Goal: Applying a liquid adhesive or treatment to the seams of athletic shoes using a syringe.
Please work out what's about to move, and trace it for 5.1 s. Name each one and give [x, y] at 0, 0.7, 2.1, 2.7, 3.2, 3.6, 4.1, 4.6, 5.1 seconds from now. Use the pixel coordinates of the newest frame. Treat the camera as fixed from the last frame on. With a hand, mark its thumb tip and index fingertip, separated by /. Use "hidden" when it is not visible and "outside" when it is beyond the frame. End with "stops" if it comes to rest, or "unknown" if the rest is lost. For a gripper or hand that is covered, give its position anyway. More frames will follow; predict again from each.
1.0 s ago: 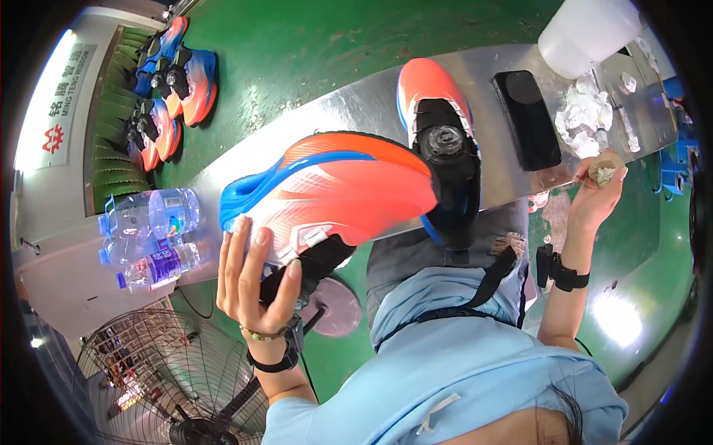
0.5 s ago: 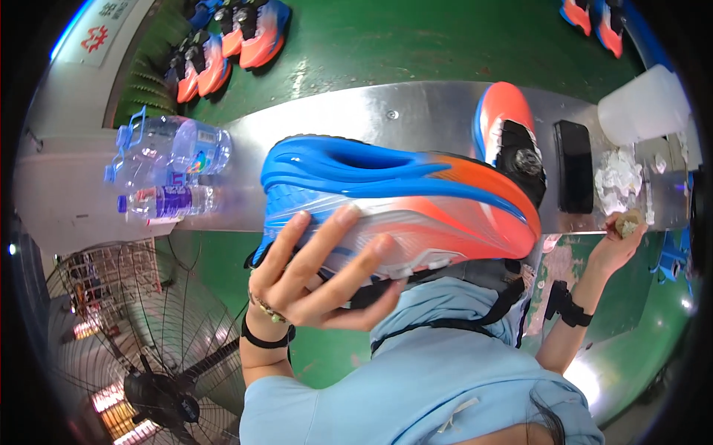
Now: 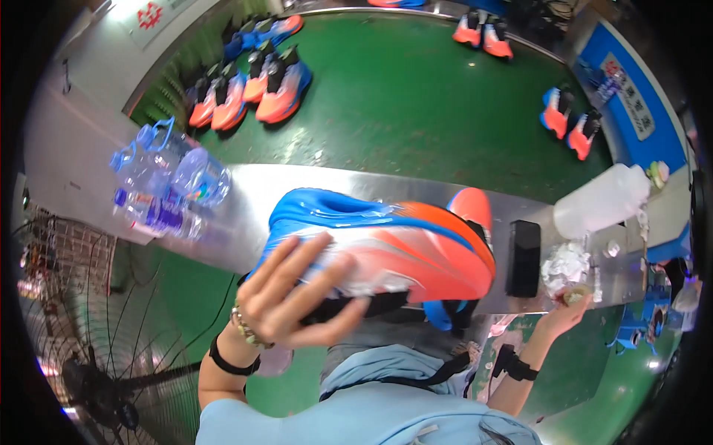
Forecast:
orange and blue sneaker: [373, 254] [381, 239] [311, 276] [313, 281] [314, 282] [315, 282] [313, 282] [298, 263] [296, 260]
syringe with yellow needle: hidden hidden [447, 330] [389, 307] [384, 303] [386, 306] [387, 316] [372, 303] [373, 312]
tan rubber cleaning ball: [575, 296] [573, 297] [458, 379] [402, 347] [398, 340] [402, 341] [402, 350] [385, 345] [376, 356]
left hand: [339, 292]/[361, 297] [343, 303]/[303, 257] [268, 300]/[288, 259] [265, 299]/[283, 259] [270, 303]/[283, 258] [272, 305]/[285, 256] [261, 300]/[282, 252] [251, 268]/[268, 212] [254, 264]/[272, 210]
right hand: [590, 295]/[576, 290] [586, 296]/[574, 290] [477, 417]/[452, 374] [385, 379]/[383, 335] [390, 373]/[381, 330] [404, 373]/[386, 334] [396, 377]/[383, 341] [370, 377]/[365, 332] [364, 381]/[361, 341]

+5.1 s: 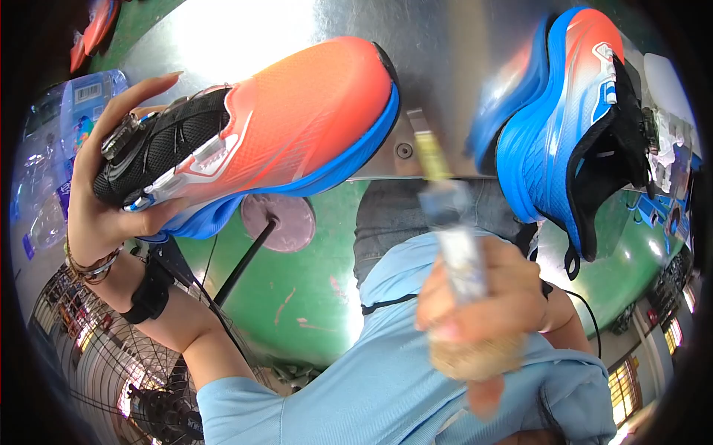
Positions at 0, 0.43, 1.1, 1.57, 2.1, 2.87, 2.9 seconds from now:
orange and blue sneaker: [254, 139] [258, 140] [188, 60] [181, 62] stops
orange and blue sneaker: [568, 133] [568, 133] [568, 133] [568, 133] [487, 99] [436, 139] [435, 141]
syringe with yellow needle: [455, 239] hidden [665, 183] [665, 183] [665, 183] [672, 203] [673, 203]
tan rubber cleaning ball: [477, 354] [642, 397] [660, 204] [658, 208] [651, 212] [673, 256] [676, 259]
left hand: [175, 202]/[166, 80] [189, 211]/[161, 79] [183, 112]/[108, 70] [639, 238]/[666, 132] [466, 199]/[569, 191] [435, 235]/[484, 236] [441, 238]/[483, 240]

